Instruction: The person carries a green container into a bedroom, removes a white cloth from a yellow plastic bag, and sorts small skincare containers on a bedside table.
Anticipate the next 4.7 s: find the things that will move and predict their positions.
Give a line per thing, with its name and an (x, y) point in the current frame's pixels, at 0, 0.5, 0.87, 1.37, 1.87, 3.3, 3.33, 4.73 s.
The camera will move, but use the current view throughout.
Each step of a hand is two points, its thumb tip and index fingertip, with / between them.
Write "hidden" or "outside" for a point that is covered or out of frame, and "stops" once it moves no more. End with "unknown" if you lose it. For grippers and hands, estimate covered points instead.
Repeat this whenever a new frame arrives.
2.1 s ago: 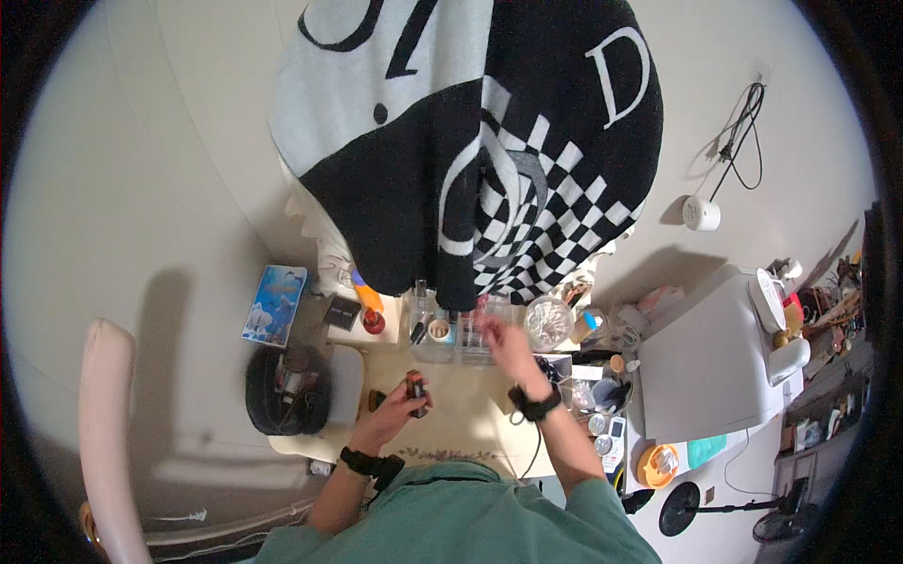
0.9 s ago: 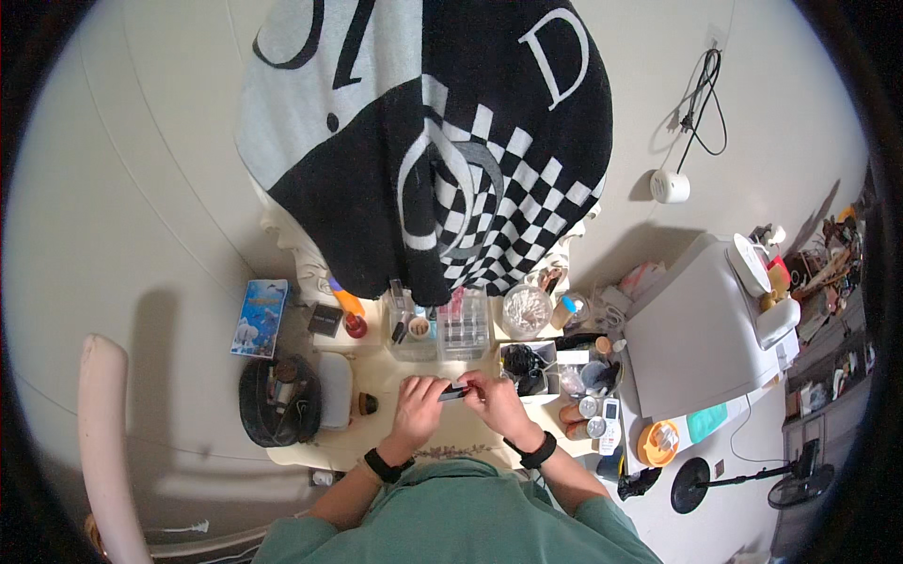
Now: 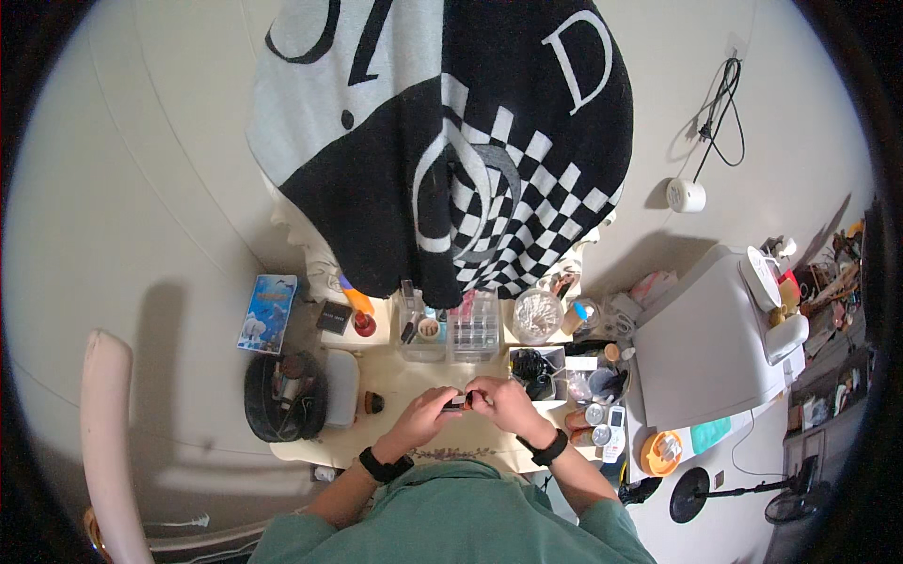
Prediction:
bunch of small cosmetic tubes: (456, 403) (450, 392) (445, 387) (422, 381) (401, 375) (471, 426) (477, 423) hidden
dark slim cosmetic tube: hidden (468, 391) (457, 384) (463, 381) (485, 357) hidden hidden hidden
left hand: (459, 410)/(456, 390) (453, 399)/(447, 380) (451, 393)/(447, 373) (443, 381)/(447, 365) (405, 384)/(398, 373) (479, 423)/(480, 426) (484, 425)/(485, 427) (539, 475)/(534, 465)
right hand: (473, 394)/(472, 389) (462, 398)/(467, 384) (471, 395)/(472, 386) (482, 376)/(468, 375) (495, 357)/(494, 345) (493, 424)/(495, 419) (499, 426)/(501, 420) (589, 501)/(585, 503)

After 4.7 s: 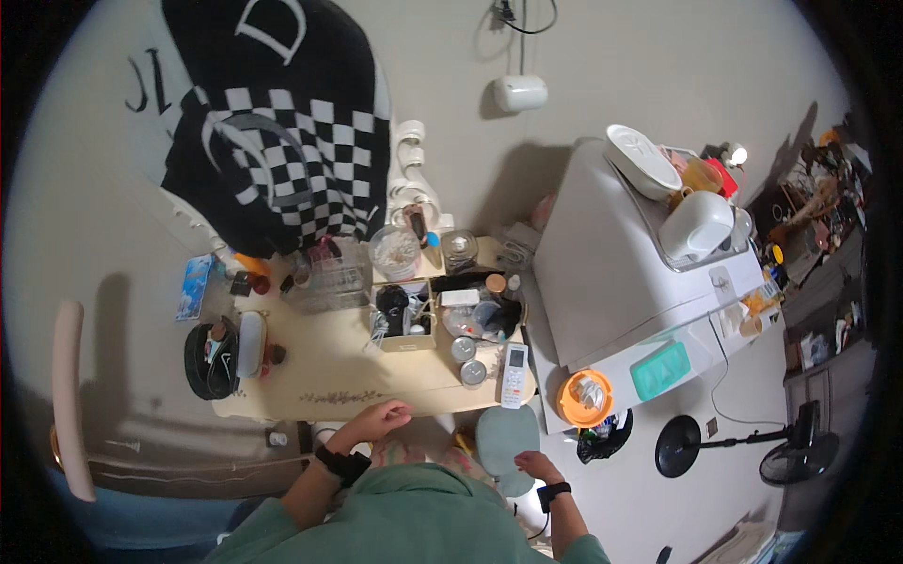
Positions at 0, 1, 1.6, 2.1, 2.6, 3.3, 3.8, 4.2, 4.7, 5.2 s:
small black and brown makeup brush: (275, 354) (275, 354) (275, 354) (275, 354) (275, 354) (275, 354) (275, 354) (275, 354) (275, 354) (291, 345)
left hand: (407, 416)/(409, 405) (372, 393)/(370, 374) (398, 342)/(393, 334) (394, 343)/(390, 330) (386, 338)/(381, 327) (385, 341)/(384, 337) (361, 347)/(352, 341) (279, 370)/(264, 352) (276, 366)/(260, 343) (276, 372)/(271, 352)
right hand: (514, 456)/(514, 459) (473, 316)/(470, 305) (449, 333)/(448, 318) (475, 290)/(475, 276) (435, 266)/(446, 255) (462, 269)/(473, 243) (501, 247)/(509, 230) (513, 284)/(517, 268) (313, 353)/(316, 341) (308, 353)/(309, 336)

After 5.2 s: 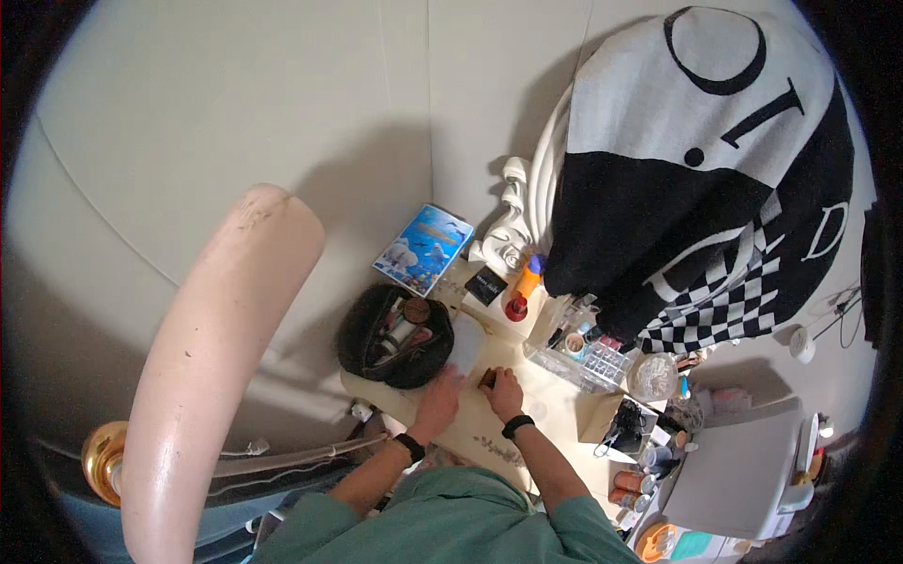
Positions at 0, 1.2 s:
right hand: (486, 385)/(497, 369) (527, 417)/(542, 395)

